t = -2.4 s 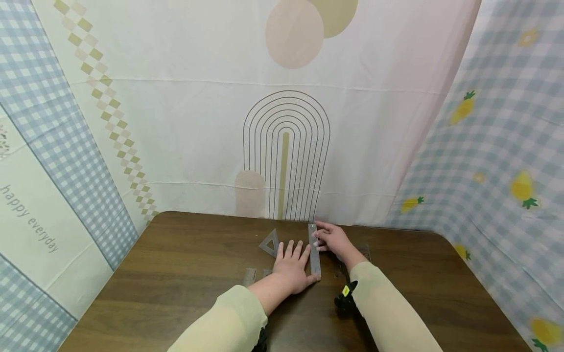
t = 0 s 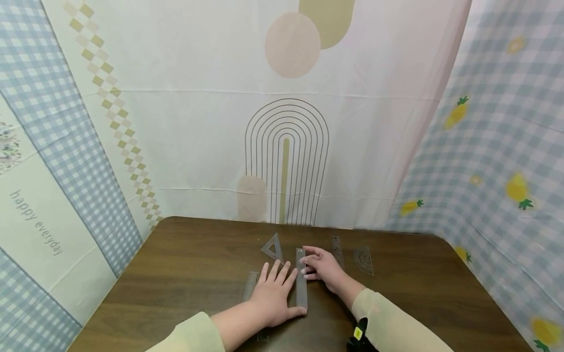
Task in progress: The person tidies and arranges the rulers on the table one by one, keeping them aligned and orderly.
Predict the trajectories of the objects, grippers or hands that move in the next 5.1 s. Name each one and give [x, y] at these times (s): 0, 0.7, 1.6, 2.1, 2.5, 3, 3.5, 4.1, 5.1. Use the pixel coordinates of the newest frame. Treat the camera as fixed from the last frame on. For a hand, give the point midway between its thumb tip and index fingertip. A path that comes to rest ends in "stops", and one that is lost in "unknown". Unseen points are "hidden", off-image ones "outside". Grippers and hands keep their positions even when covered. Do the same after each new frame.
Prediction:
clear straight ruler: [301, 281] [297, 291] [291, 307] [288, 311] [288, 311] [287, 312] [286, 310] [286, 311] [288, 321]
right hand: [306, 252] [301, 261] [294, 272] [291, 277] [290, 279] [291, 280] [290, 281] [291, 281] [301, 271]

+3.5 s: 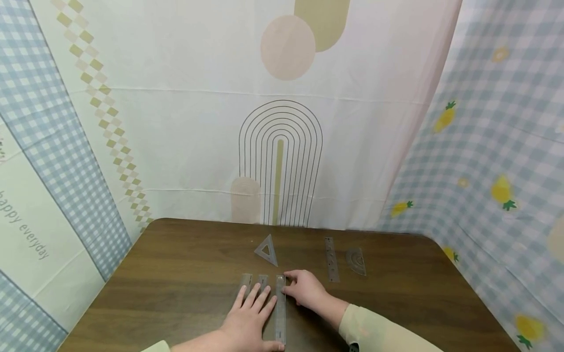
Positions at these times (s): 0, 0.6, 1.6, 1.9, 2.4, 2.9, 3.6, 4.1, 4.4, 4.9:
right hand: [284, 282] [284, 282] [295, 272] [301, 268] [310, 263] [322, 257] [332, 251] [336, 248] [336, 246] [335, 241]

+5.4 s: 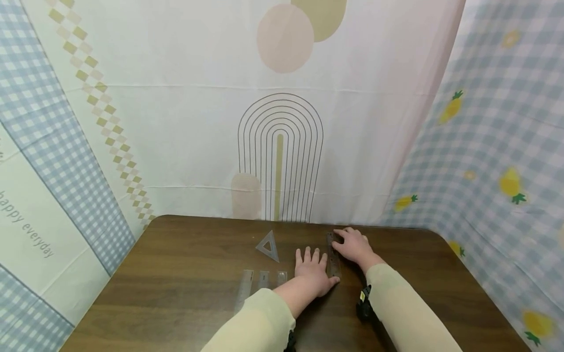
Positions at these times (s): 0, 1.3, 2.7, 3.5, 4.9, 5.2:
clear stencil ruler with holes: [333, 255] [334, 253] [335, 250] [335, 251] [328, 259] [324, 263]

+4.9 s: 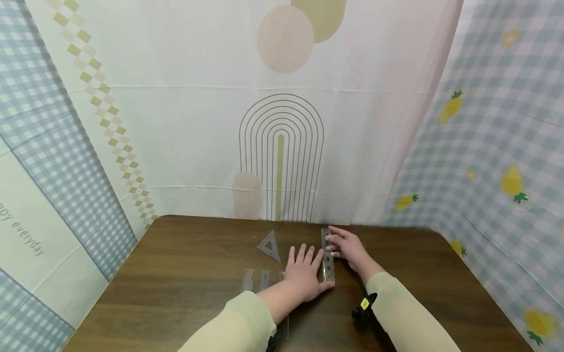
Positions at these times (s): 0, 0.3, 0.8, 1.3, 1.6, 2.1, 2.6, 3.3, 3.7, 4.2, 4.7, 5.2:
clear stencil ruler with holes: [328, 256] [325, 261] [317, 270] [312, 282] [309, 289] [307, 299] [304, 304] stops
right hand: [332, 231] [329, 233] [321, 242] [315, 251] [312, 256] [309, 266] [307, 270] [305, 272] [303, 275] stops

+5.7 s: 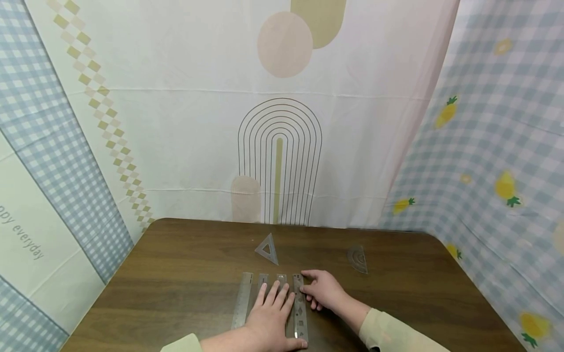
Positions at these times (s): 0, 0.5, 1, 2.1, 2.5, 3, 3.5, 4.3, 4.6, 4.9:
right hand: [301, 280] [302, 279] [302, 278] [298, 259] [292, 250] [283, 245] [278, 243] [273, 239] stops

